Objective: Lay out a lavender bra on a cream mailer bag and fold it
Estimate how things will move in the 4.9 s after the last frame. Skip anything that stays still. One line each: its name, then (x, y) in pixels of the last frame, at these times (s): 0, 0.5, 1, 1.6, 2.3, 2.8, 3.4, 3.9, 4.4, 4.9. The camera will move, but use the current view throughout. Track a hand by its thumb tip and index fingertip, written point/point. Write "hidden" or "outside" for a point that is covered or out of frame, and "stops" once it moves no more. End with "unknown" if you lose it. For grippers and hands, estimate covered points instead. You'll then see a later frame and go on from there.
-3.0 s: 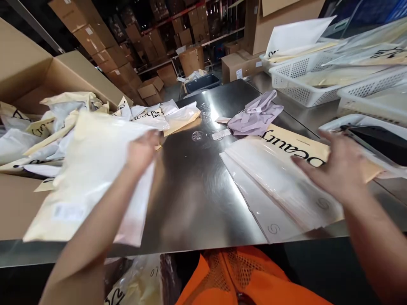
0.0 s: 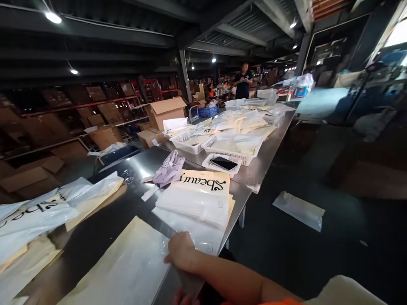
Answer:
cream mailer bag: (121, 269) (100, 293) (130, 267) (136, 261) (129, 266) (113, 271) outside outside stops
lavender bra: hidden hidden hidden hidden (120, 278) (118, 270) (116, 258) (145, 266) (121, 299) (111, 287)
right hand: (164, 266)/(171, 249) (160, 271)/(155, 254) (167, 231)/(170, 226) (165, 229)/(176, 208) (136, 256)/(117, 267) unknown

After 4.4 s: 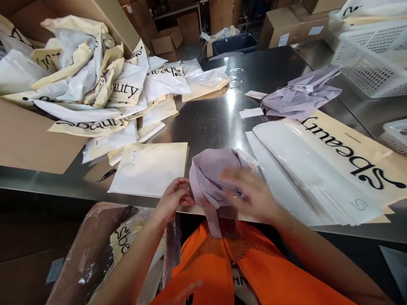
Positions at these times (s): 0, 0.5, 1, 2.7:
lavender bra: (215, 178) (209, 164) (202, 166) (211, 175)
left hand: (197, 187)/(191, 183) (183, 183)/(172, 180) (263, 207)/(252, 196) (146, 188)/(139, 198)
right hand: (224, 190)/(215, 177) (229, 138)/(228, 130) (188, 153)/(180, 145) (322, 198)/(358, 189)

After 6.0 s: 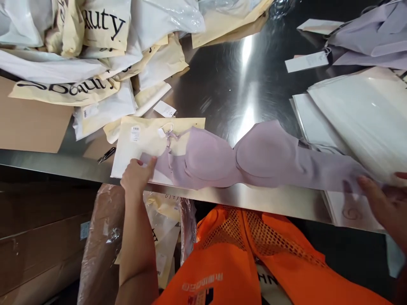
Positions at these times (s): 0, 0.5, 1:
lavender bra: (235, 161) (235, 159) (304, 177)
left hand: (152, 157)/(142, 164) (136, 164)/(130, 167) (228, 141)/(188, 114)

